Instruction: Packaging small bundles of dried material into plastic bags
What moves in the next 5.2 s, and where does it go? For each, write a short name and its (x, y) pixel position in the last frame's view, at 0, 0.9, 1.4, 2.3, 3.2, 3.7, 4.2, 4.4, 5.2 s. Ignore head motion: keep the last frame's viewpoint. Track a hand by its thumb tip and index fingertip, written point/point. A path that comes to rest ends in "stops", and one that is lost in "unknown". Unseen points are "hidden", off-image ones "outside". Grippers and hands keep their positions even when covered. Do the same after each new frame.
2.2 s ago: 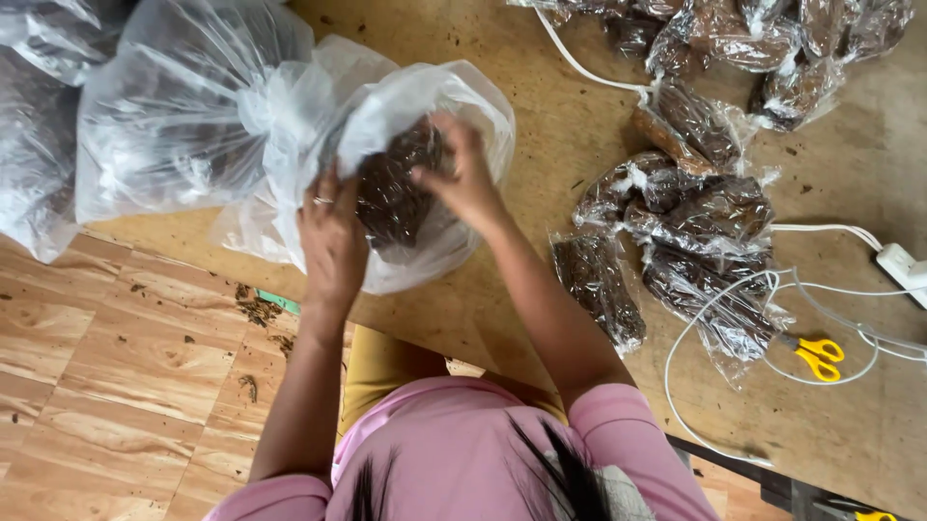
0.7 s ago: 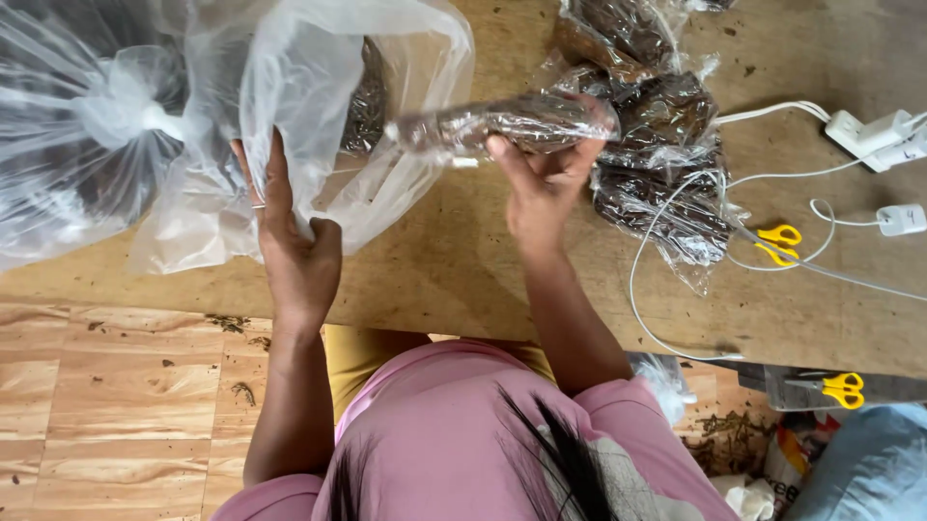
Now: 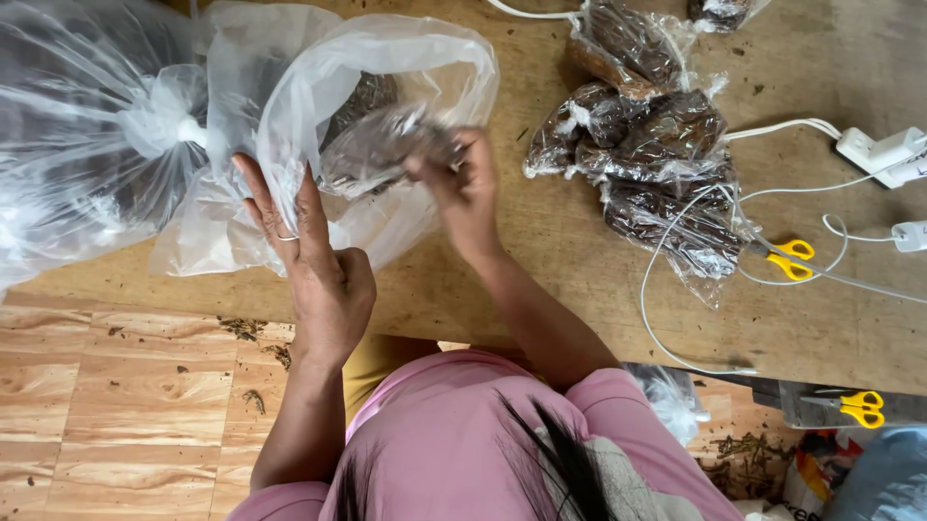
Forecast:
large open translucent plastic bag: (326, 137) (326, 140) (341, 136) (313, 160) (321, 162) (315, 174) (308, 168) stops
plastic-wrapped brown bundle: (385, 149) (373, 169) (360, 175) (362, 152) hidden hidden hidden hidden hidden
plastic-wrapped brown bundle: (565, 130) (565, 130) (565, 130) (574, 102) (396, 185) hidden hidden hidden hidden
plastic-wrapped brown bundle: (663, 135) (663, 135) (663, 135) (663, 135) (663, 135) (672, 126) (667, 130) (665, 140) (552, 190)
left hand: (332, 269)/(302, 168) (321, 272)/(307, 185) (338, 274)/(340, 193) (335, 248)/(309, 158) (376, 233)/(372, 150) (391, 232)/(372, 197) (391, 218)/(388, 180) (402, 233)/(419, 213) (489, 168)/(498, 178)
right hand: (413, 164)/(438, 146) (382, 186)/(398, 170) (351, 180)/(346, 147) (596, 106)/(584, 92) (403, 250)/(383, 238) (599, 202)/(628, 134) (598, 178)/(635, 129) (623, 181)/(634, 164) (598, 189)/(613, 182)

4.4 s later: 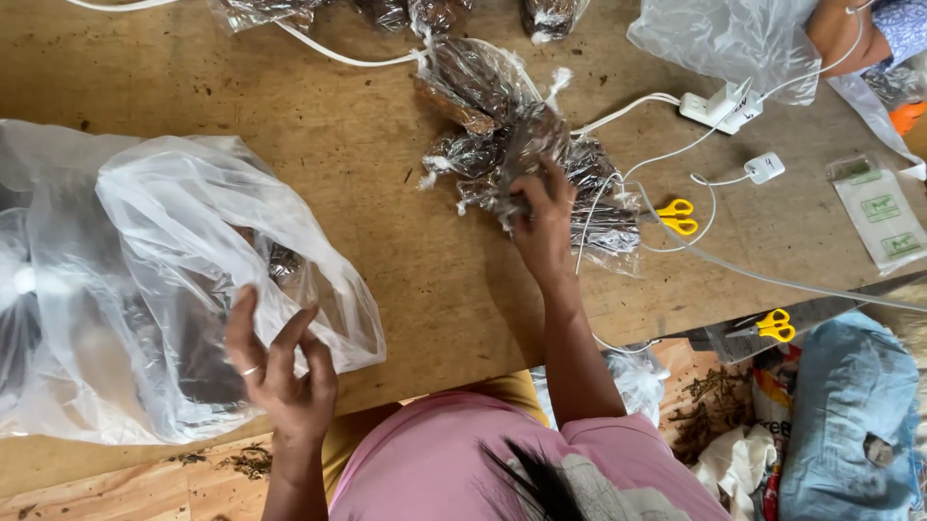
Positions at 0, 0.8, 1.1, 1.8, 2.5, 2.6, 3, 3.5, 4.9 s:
large open translucent plastic bag: (210, 282) (210, 282) (210, 282) (191, 287) (224, 287) (228, 282) (252, 268) (245, 260) (215, 292)
plastic-wrapped brown bundle: (530, 159) (438, 240) (407, 258) (361, 252) hidden hidden hidden hidden hidden
plastic-wrapped brown bundle: (601, 232) (601, 232) (601, 232) (601, 232) (601, 232) (601, 232) (587, 216) (506, 240) (485, 258)
plastic-wrapped brown bundle: hidden (557, 192) (557, 192) (557, 192) (557, 192) (557, 192) (537, 175) (459, 189) (450, 205)
plastic-wrapped brown bundle: hidden hidden hidden (542, 169) (542, 169) (542, 169) (524, 159) (442, 169) (432, 188)
plastic-wrapped light brown bundle: (475, 84) (475, 84) (475, 84) (475, 84) (475, 84) (475, 84) (475, 84) (429, 84) (424, 109)
plastic-wrapped dark brown bundle: hidden hidden hidden (498, 152) (498, 152) (498, 152) (488, 142) (415, 133) (408, 148)
plastic-wrapped dark brown bundle: hidden hidden hidden hidden hidden hidden hidden (467, 120) (447, 134)
left hand: (303, 327)/(312, 305) (371, 239)/(382, 245) (383, 270)/(335, 217) (207, 364)/(180, 290) (352, 322)/(323, 296) (350, 307)/(311, 295) (351, 295)/(307, 299) (348, 294)/(313, 290) (341, 306)/(303, 309)
right hand: (509, 204)/(512, 187) (486, 220)/(498, 209) (468, 222)/(461, 226) (377, 236)/(393, 224) (377, 282)/(366, 246) (455, 254)/(462, 201) (479, 228)/(507, 161) (386, 261)/(404, 200) (380, 272)/(392, 216)

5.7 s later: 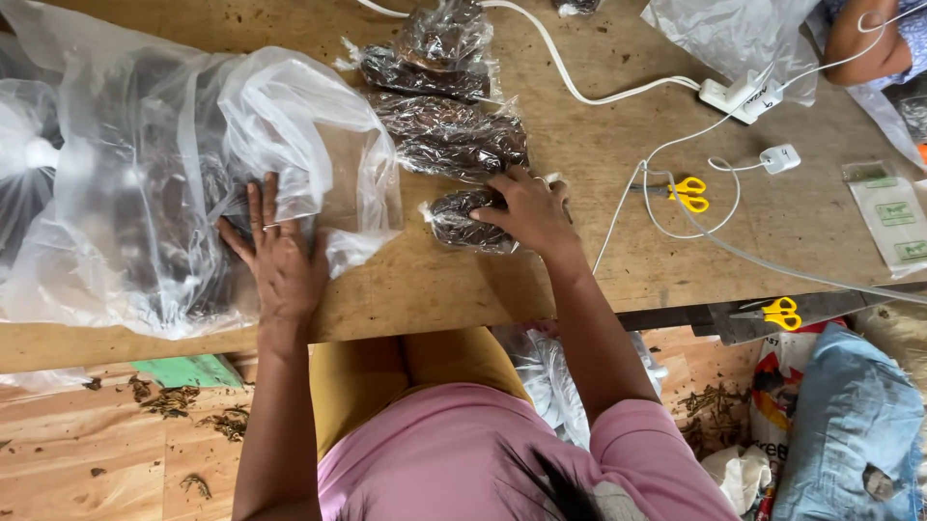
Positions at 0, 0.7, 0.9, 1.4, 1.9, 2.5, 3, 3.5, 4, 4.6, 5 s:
large open translucent plastic bag: (217, 188) (224, 192) (224, 192) (224, 192) (249, 185) (227, 181) (246, 171) (246, 171) (211, 174) (216, 169) (219, 170)
plastic-wrapped brown bundle: (485, 217) (417, 239) (410, 262) (416, 276) (318, 207) (287, 154) hidden hidden hidden hidden hidden
plastic-wrapped brown bundle: (461, 151) (461, 151) (461, 151) (461, 151) (461, 151) (460, 149) (495, 135) (460, 181) (379, 243) (295, 141) (295, 141)
left hand: (323, 237)/(289, 190) (334, 258)/(278, 209) (379, 259)/(317, 203) (335, 187)/(314, 175) (279, 264)/(277, 167) (323, 203)/(286, 144) (414, 203)/(387, 151) (441, 224)/(412, 184) (305, 259)/(303, 202) (308, 219)/(245, 170) (328, 223)/(281, 164)
right hand: (475, 216)/(488, 187) (432, 196)/(421, 177) (427, 224)/(417, 204) (436, 292)/(429, 218) (309, 200)/(304, 165) (449, 176)/(449, 154) (529, 138)/(515, 143) (460, 204)/(465, 163) (388, 240)/(371, 213) (338, 210)/(320, 188) (439, 149)/(439, 122)

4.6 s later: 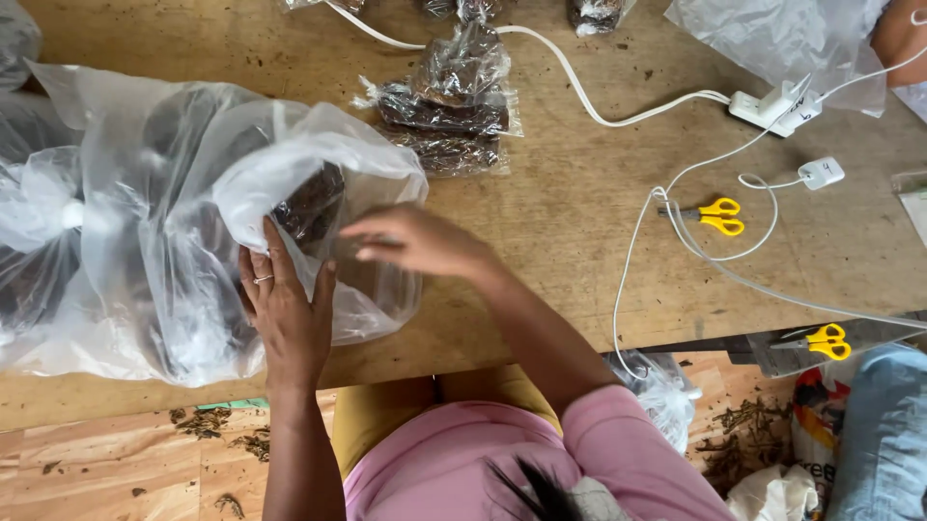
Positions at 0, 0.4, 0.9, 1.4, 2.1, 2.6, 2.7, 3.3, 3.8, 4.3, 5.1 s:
large open translucent plastic bag: (239, 224) (243, 221) (254, 240) (254, 240) (254, 240) (254, 240) (254, 240) (254, 240) (254, 240) (242, 230) (256, 215)
plastic-wrapped brown bundle: (446, 151) (462, 152) (487, 187) (459, 275) (468, 311) (479, 319) (478, 316) (472, 331) (458, 347) (481, 272) (352, 215)
left hand: (329, 267)/(267, 224) (349, 265)/(302, 211) (417, 228)/(363, 175) (413, 211)/(429, 215) (490, 276)/(484, 264) (504, 296)/(504, 291) (505, 290)/(499, 278) (504, 291)/(485, 276) (480, 282)/(453, 273) (366, 264)/(339, 218) (363, 240)/(311, 205)
right hand: (359, 257)/(340, 236) (458, 181)/(458, 155) (534, 199)/(519, 193) (490, 275)/(480, 255) (493, 274)/(489, 262) (525, 278)/(524, 267) (557, 261)/(554, 233) (505, 272)/(501, 262) (489, 257)/(481, 226) (524, 290)/(521, 249) (356, 221)/(353, 195)

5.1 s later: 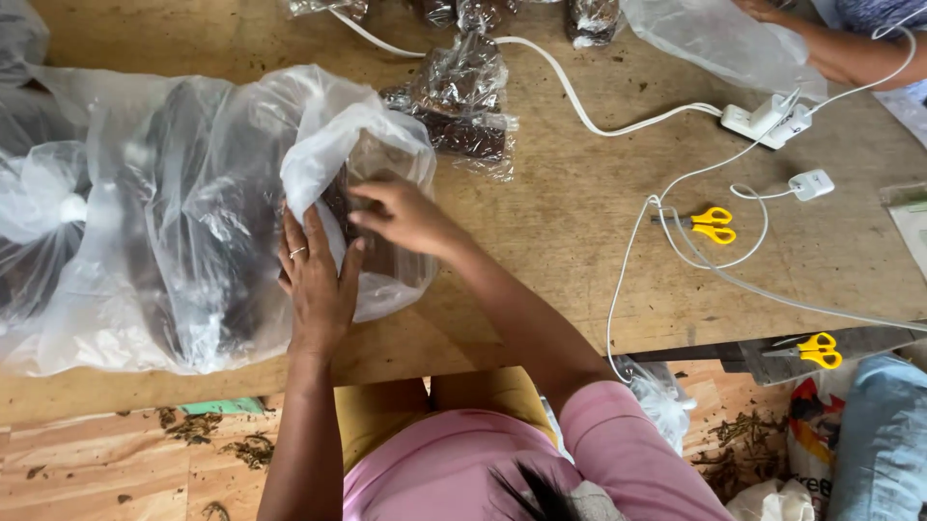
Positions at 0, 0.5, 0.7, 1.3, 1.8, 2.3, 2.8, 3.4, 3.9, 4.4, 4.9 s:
large open translucent plastic bag: (253, 217) (248, 227) (248, 227) (248, 227) (248, 227) (248, 227) (247, 225) (254, 228) (253, 243) stops
plastic-wrapped light brown bundle: (463, 75) (460, 72) (485, 67) (484, 205) (478, 235) (463, 244) (407, 219) (361, 228) stops
plastic-wrapped dark brown bundle: (461, 136) (461, 136) (461, 136) (461, 136) (461, 136) (461, 136) (461, 136) (458, 207) (485, 236) (492, 247) (466, 255)
left hand: (358, 242)/(308, 208) (329, 260)/(318, 219) (348, 261)/(351, 227) (464, 272)/(447, 219) (402, 244)/(398, 230) (367, 257)/(364, 255) (339, 293)/(340, 236) (343, 274)/(317, 208) (418, 264)/(392, 212) (414, 273)/(414, 261) (432, 271)/(423, 270)
right hand: (352, 224)/(349, 199) (463, 101)/(456, 89) (541, 86)/(571, 86) (527, 199)/(549, 192) (540, 213)/(544, 212) (540, 212)/(547, 208) (459, 187)/(467, 171) (469, 234)/(476, 181) (499, 248)/(522, 209) (505, 248)/(532, 208) (443, 301)/(452, 262)

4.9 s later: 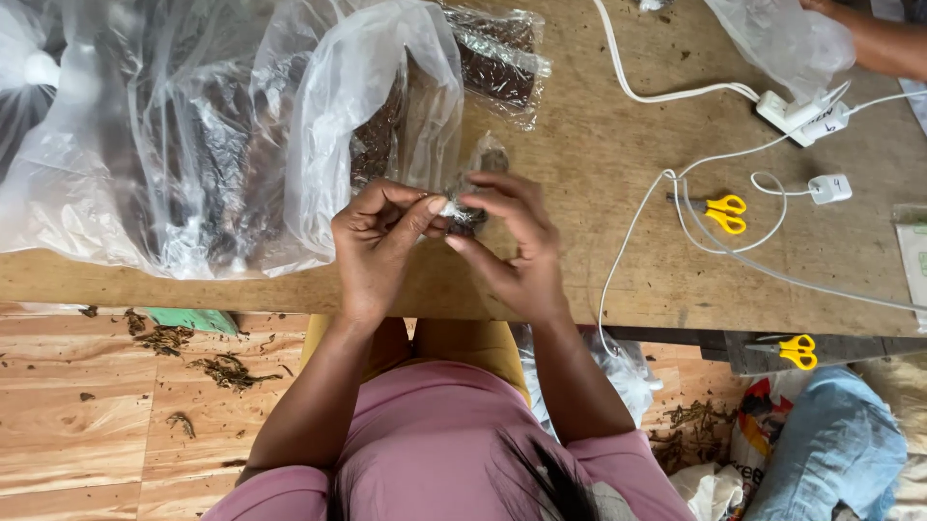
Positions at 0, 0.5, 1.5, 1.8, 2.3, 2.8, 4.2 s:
plastic-wrapped dark brown bundle: (475, 195) (471, 217) (472, 224) (477, 224) (466, 234) (481, 226) (385, 154)
left hand: (439, 204)/(429, 202) (446, 209)/(432, 192) (461, 219)/(453, 212) (461, 208)/(462, 184) (454, 204)/(449, 197) (480, 207)/(476, 188) (334, 123)/(316, 116)
right hand: (446, 238)/(463, 196) (450, 213)/(454, 195) (474, 211)/(467, 209) (499, 197)/(492, 194) (480, 206)/(469, 190) (517, 168)/(515, 164) (498, 202)/(497, 187)

